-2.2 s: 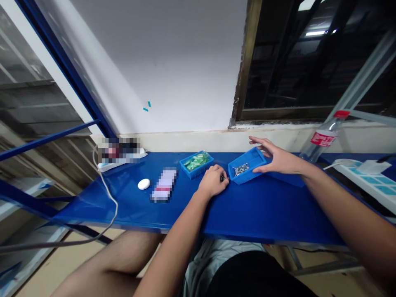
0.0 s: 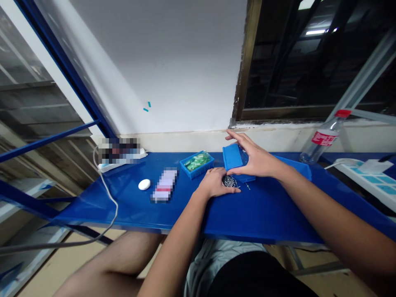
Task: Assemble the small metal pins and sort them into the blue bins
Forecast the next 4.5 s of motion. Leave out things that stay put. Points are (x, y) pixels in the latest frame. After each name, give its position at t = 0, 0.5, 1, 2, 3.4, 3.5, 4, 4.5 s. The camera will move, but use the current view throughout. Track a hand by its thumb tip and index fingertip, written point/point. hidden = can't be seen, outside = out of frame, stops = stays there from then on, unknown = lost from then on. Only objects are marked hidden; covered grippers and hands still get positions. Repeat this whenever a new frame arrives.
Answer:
blue plastic bin: (236, 162) (238, 145) (227, 149) (229, 157) stops
blue plastic bin: (293, 168) (293, 168) (293, 168) (288, 170) (274, 164) stops
left hand: (241, 193)/(233, 175) (241, 193)/(235, 171) (242, 193)/(237, 172) (244, 191)/(237, 171) (214, 163)/(217, 156) (214, 163)/(216, 157) (216, 161)/(216, 160) (210, 165)/(198, 155)
right hand: (230, 173)/(228, 130) (239, 152)/(236, 138) (232, 157)/(238, 152) (266, 169)/(262, 152) (244, 162)/(240, 160) stops

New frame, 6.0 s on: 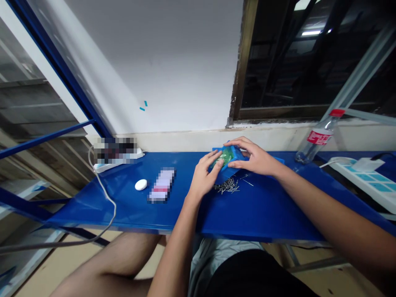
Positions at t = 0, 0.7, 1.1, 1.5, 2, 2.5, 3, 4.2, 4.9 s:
blue plastic bin: (226, 163) (222, 164) (220, 165) (228, 164) (244, 151) (225, 132) (198, 141) (194, 156) (193, 160)
pile of small green packets: (225, 157) (211, 169) (212, 178) (214, 174) (220, 177) stops
left hand: (222, 162)/(224, 153) (208, 163)/(214, 156) (207, 163)/(206, 160) (215, 172)/(206, 161) (215, 172)/(210, 165) (215, 172)/(210, 166) (209, 172)/(210, 166) (217, 170)/(211, 168) (209, 162)/(211, 158)
right hand: (231, 166)/(225, 147) (216, 171)/(213, 134) (214, 170)/(209, 132) (222, 169)/(215, 134) (237, 153)/(231, 127) (231, 135)/(234, 122) (205, 145)/(207, 143) (205, 157)/(205, 157) (216, 158)/(212, 154)

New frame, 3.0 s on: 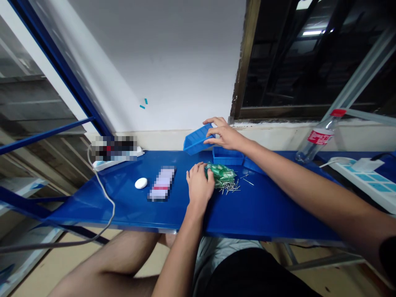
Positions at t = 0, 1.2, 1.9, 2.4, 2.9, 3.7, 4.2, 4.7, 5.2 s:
blue plastic bin: (200, 139) (195, 154) (194, 159) stops
small green packet: hidden hidden hidden hidden hidden hidden (225, 168) (227, 160) (230, 155)
left hand: (210, 170)/(210, 165) (217, 169)/(211, 167) (209, 161)/(211, 157) (215, 161)/(217, 157) (212, 158)/(216, 158) (227, 161)/(228, 160) (223, 160)/(225, 159) (227, 163)/(227, 153) (227, 162)/(225, 150)
right hand: (205, 144)/(208, 142) (205, 156)/(204, 156) (216, 157)/(212, 153) (242, 163)/(238, 156) (243, 159)/(239, 158) (227, 167)/(226, 166) (232, 168)/(230, 169) (234, 161)/(236, 160) (233, 162)/(237, 155)

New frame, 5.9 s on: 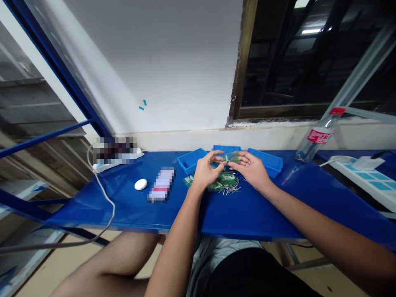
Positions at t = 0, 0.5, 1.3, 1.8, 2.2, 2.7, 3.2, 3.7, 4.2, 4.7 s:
small green packet: (230, 158) (235, 157) (229, 158) (225, 157) (227, 158) (223, 155) (226, 158) (222, 152) hidden hidden
left hand: (226, 164)/(224, 154) (231, 170)/(234, 154) (228, 163)/(226, 159) (227, 162)/(230, 156) (226, 161)/(225, 154) (224, 161)/(226, 156) (222, 162)/(226, 158) (218, 157)/(221, 155) (196, 157)/(201, 152) (196, 159)/(195, 167)
right hand: (230, 165)/(233, 157) (233, 160)/(237, 151) (233, 161)/(234, 161) (230, 166)/(228, 160) (232, 163)/(232, 159) (231, 164)/(230, 156) (234, 162)/(233, 160) (237, 160)/(232, 161) (235, 164)/(230, 164) (227, 173)/(222, 169)

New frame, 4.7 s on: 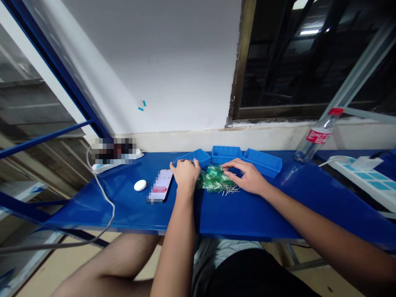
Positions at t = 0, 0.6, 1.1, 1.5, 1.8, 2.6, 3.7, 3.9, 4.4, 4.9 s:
left hand: (195, 160)/(195, 168) (215, 158)/(216, 159) (223, 163)/(224, 157) (225, 163)/(225, 155) (232, 173)/(235, 161) (227, 165)/(227, 162) (227, 163)/(225, 157) (227, 163)/(225, 155) (224, 162)/(225, 158) (201, 158)/(205, 153)
right hand: (227, 174)/(222, 170) (225, 175)/(222, 175) (232, 162)/(231, 160) (229, 166)/(231, 161) (231, 165)/(232, 157) (230, 165)/(228, 162) (230, 164)/(230, 159) (233, 161)/(236, 159) (233, 161)/(232, 161) (231, 163)/(230, 163)

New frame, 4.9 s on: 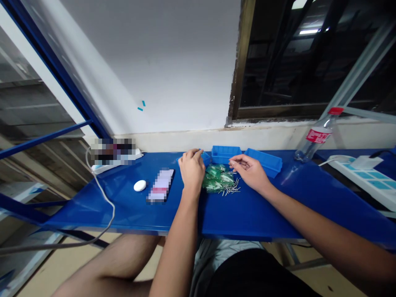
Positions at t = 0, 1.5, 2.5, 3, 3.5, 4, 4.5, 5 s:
small green packet: hidden hidden (228, 158) (222, 160) (224, 164) (231, 158) (206, 154) hidden
left hand: (201, 158)/(205, 153) (220, 160)/(221, 164) (225, 163)/(224, 159) (226, 165)/(228, 160) (227, 166)/(227, 164) (227, 164)/(226, 162) (207, 157)/(206, 149) (202, 159)/(199, 167)
right hand: (231, 163)/(230, 163) (225, 172)/(221, 172) (230, 163)/(234, 158) (230, 164)/(226, 161) (229, 164)/(229, 163) (233, 161)/(234, 158) (228, 167)/(226, 163) (222, 180)/(218, 174)

